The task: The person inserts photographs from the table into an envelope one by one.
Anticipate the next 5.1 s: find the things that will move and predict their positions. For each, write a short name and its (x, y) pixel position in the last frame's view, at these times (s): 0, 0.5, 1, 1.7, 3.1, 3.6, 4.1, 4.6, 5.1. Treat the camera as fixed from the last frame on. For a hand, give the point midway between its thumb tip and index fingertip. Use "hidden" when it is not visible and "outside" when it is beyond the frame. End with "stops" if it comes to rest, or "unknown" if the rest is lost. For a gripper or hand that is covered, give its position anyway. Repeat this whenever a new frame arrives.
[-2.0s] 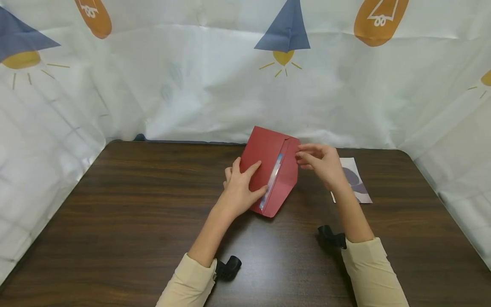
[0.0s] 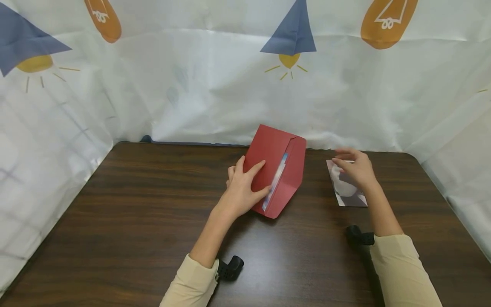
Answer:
panda photograph: (348, 183) (348, 183) (348, 183) (348, 183) (348, 186) (345, 185) (342, 185) (338, 186) (336, 183)
right hand: (330, 155) (338, 155) (344, 156) (353, 157) (356, 163) stops

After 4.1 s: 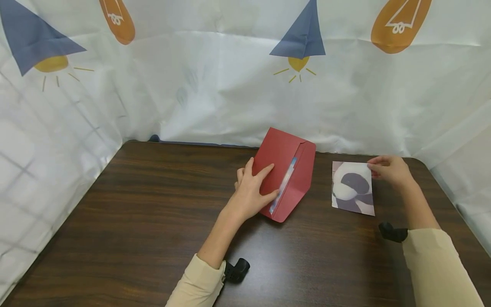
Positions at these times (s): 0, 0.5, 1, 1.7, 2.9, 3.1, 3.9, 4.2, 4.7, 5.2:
panda photograph: (352, 188) (348, 187) (345, 185) (340, 183) (331, 182) (330, 181) (328, 182) (326, 183) (320, 185) (317, 187)
right hand: (365, 165) (365, 166) (365, 164) (361, 161) (352, 159) (352, 158) (350, 158) (346, 159) (340, 160) (336, 161)

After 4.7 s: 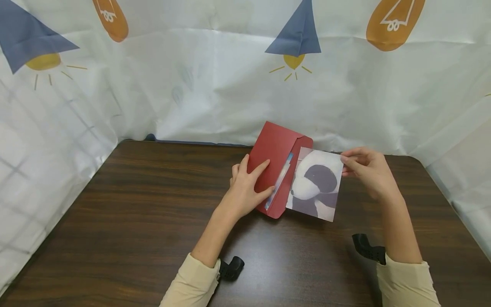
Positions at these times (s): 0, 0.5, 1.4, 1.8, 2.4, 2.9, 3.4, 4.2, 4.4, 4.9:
panda photograph: (315, 183) (312, 186) (306, 187) (302, 187) (296, 185) (294, 185) (291, 186) stops
right hand: (335, 159) (332, 159) (324, 160) (321, 161) (315, 161) (310, 162) (307, 163) (302, 165) stops

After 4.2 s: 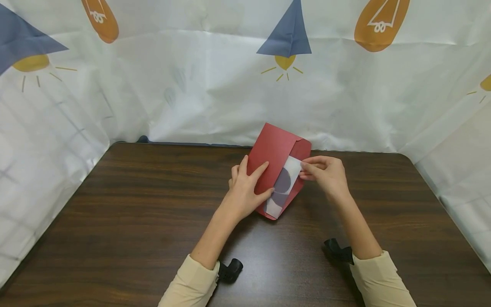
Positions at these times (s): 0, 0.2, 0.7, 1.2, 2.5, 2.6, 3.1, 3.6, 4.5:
red envelope: (278, 171) (278, 171) (280, 171) (282, 172) hidden hidden (284, 175) (278, 183) (286, 203)
panda photograph: (283, 185) (283, 185) (283, 184) (285, 185) (287, 185) (287, 185) (285, 186) (280, 192) (288, 211)

